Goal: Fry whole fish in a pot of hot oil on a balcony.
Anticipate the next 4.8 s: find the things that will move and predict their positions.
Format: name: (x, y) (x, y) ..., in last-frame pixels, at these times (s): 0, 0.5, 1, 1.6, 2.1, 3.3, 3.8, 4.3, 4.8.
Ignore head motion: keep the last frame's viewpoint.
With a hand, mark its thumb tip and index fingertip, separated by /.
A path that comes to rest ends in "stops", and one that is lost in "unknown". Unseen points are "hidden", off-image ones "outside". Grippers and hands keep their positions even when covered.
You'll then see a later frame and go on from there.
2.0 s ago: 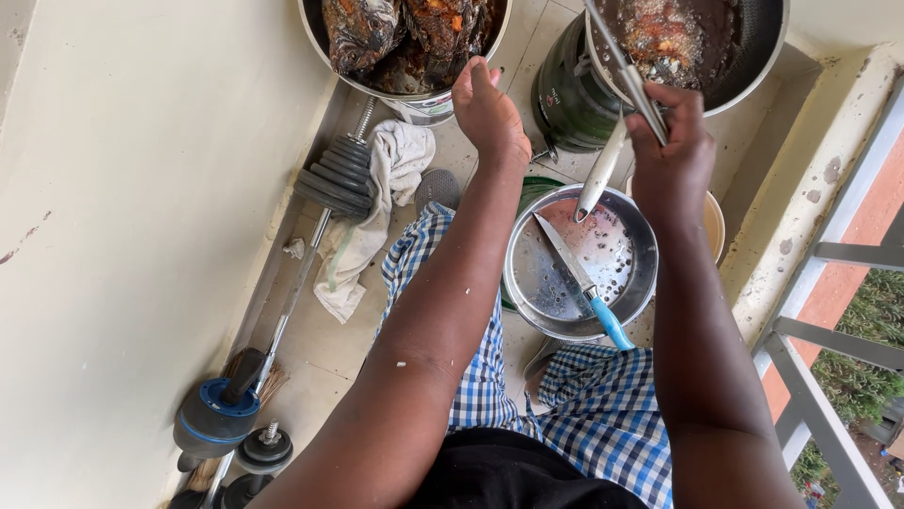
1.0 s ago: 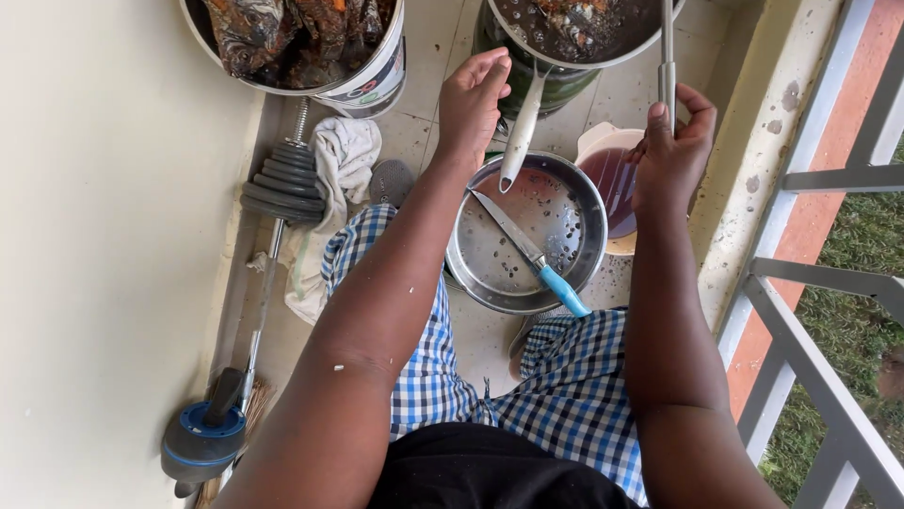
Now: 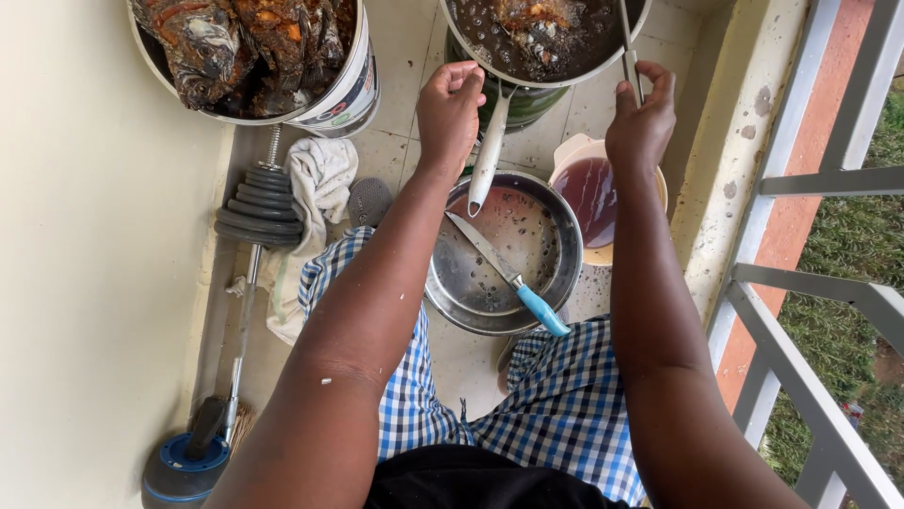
metal slotted spoon: (627, 37) (612, 38) (606, 47) (624, 47) (636, 39) (633, 44) (634, 47) (649, 55) (650, 53)
right hand: (623, 84)/(641, 68) (616, 92)/(633, 73) (607, 92)/(624, 74) (615, 85)/(633, 66) (632, 72)/(632, 56) (638, 65)/(640, 56) (639, 67)/(636, 60) (649, 67)/(647, 60) (652, 66)/(651, 57)

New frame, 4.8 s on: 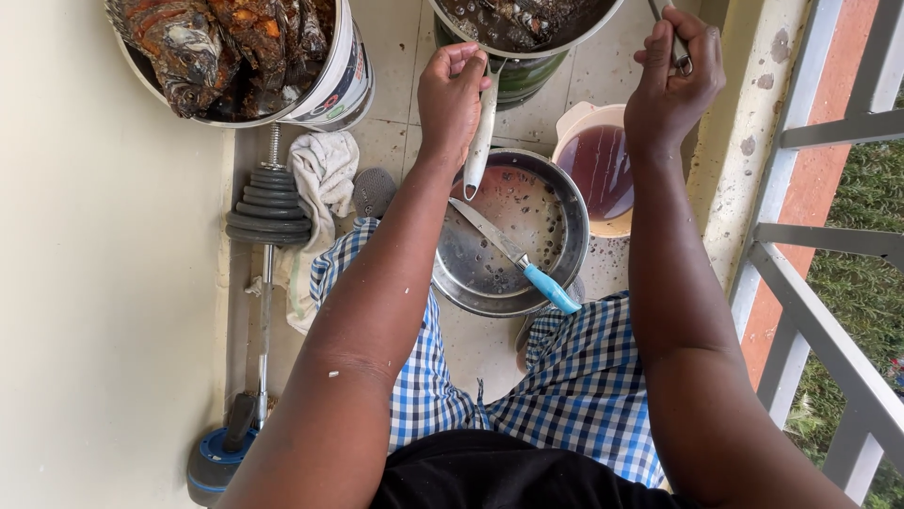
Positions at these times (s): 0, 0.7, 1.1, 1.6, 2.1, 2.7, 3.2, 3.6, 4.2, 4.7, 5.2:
metal slotted spoon: (660, 9) (631, 13) (629, 14) (628, 15) (625, 15) (617, 16) (650, 14) (646, 15) (593, 23) (560, 42) (583, 36)
right hand: (663, 23)/(662, 13) (630, 32)/(634, 24) (626, 35)/(630, 28) (621, 36)/(629, 29) (622, 38)/(625, 31) (607, 42)/(614, 32) (658, 27)/(656, 19) (647, 27)/(649, 19) (619, 69)/(620, 66) (575, 106)/(580, 94) (596, 98)/(600, 87)

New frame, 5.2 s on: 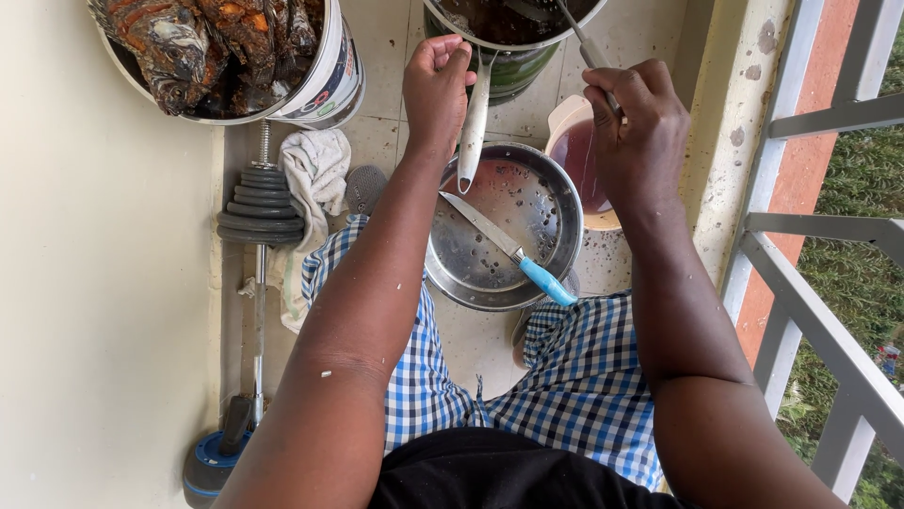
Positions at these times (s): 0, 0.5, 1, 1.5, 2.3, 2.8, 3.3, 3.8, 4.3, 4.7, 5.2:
metal slotted spoon: (573, 25) (597, 17) (610, 14) (628, 11) (619, 13) (546, 29) (553, 26) (546, 27) (547, 24) (558, 22) (633, 7)
right hand: (588, 89)/(592, 78) (617, 79)/(619, 70) (634, 68)/(634, 62) (646, 54)/(646, 51) (643, 57)/(641, 53) (569, 85)/(571, 75) (564, 85)/(565, 75) (559, 84)/(560, 74) (559, 84)/(561, 72) (593, 77)/(589, 69) (626, 33)/(632, 18)

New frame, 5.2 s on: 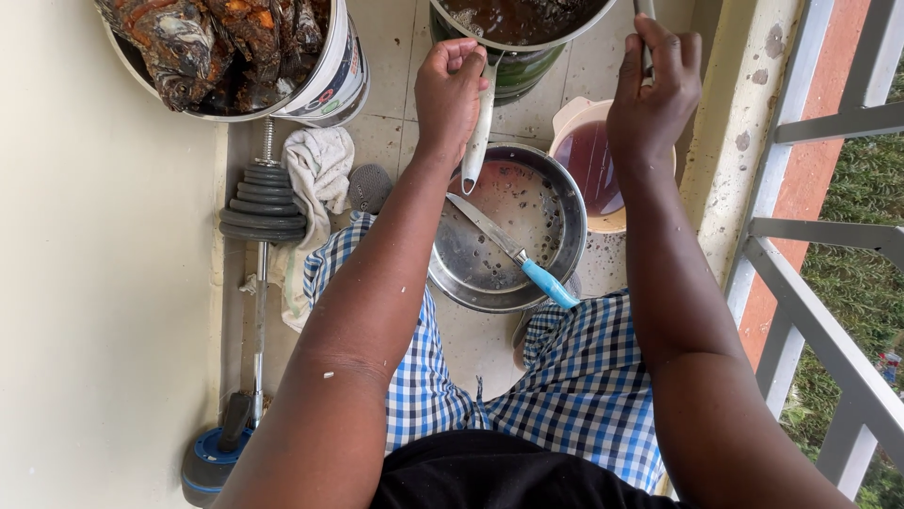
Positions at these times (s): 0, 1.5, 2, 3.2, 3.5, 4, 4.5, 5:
metal slotted spoon: (644, 10) (610, 11) (615, 15) (627, 8) (621, 6) (622, 10) (636, 5) (547, 31)
whole browned fish: (554, 9) outside outside (525, 7) (528, 7) (523, 11) (524, 4) (547, 8)
right hand: (636, 36)/(642, 20) (597, 4)/outside (602, 18)/outside (623, 32)/(631, 20) (617, 34)/(625, 22) (623, 54)/(625, 40) (634, 43)/(639, 23) (579, 90)/(584, 83)

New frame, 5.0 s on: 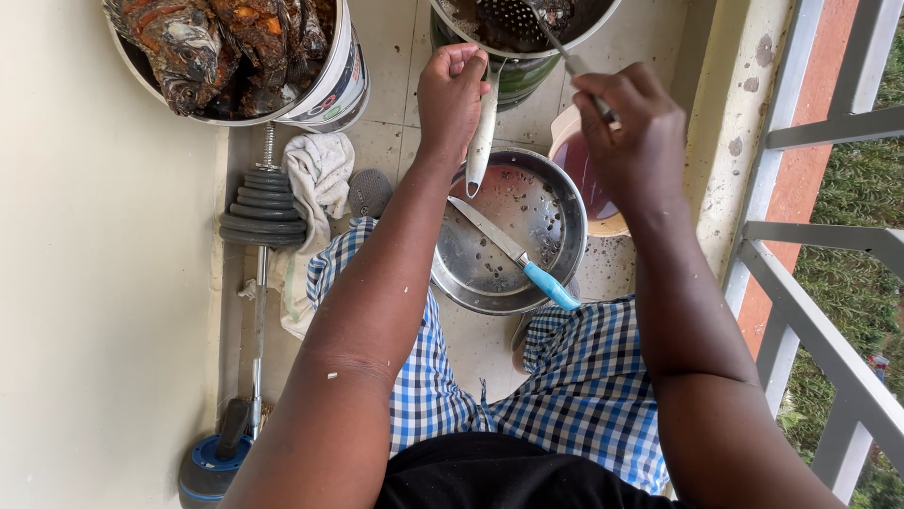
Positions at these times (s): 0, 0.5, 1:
whole browned fish: (548, 11) (552, 2) outside
right hand: (580, 92)/(585, 85) (555, 111)/(558, 93) (564, 110)/(567, 94)

